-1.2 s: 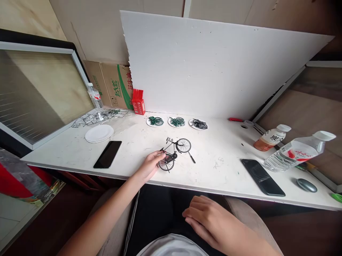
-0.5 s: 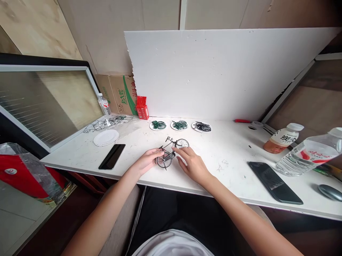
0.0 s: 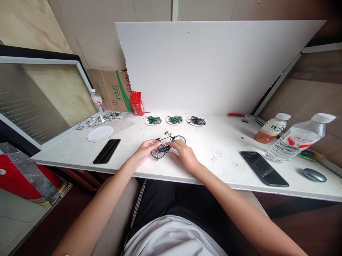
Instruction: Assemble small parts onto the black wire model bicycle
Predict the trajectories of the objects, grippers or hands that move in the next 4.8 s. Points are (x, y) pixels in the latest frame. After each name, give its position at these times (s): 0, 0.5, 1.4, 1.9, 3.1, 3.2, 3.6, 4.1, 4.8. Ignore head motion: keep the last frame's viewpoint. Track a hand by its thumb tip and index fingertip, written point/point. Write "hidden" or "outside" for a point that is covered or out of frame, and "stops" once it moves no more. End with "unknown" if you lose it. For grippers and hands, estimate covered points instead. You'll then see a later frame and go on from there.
right hand: (169, 151)/(166, 144) (167, 150)/(166, 145) (169, 150)/(169, 150) (168, 151)/(169, 151) (169, 150)/(172, 153) (169, 150)/(172, 153) (168, 151)/(171, 154) (168, 152)/(171, 154) (167, 154)/(165, 153)

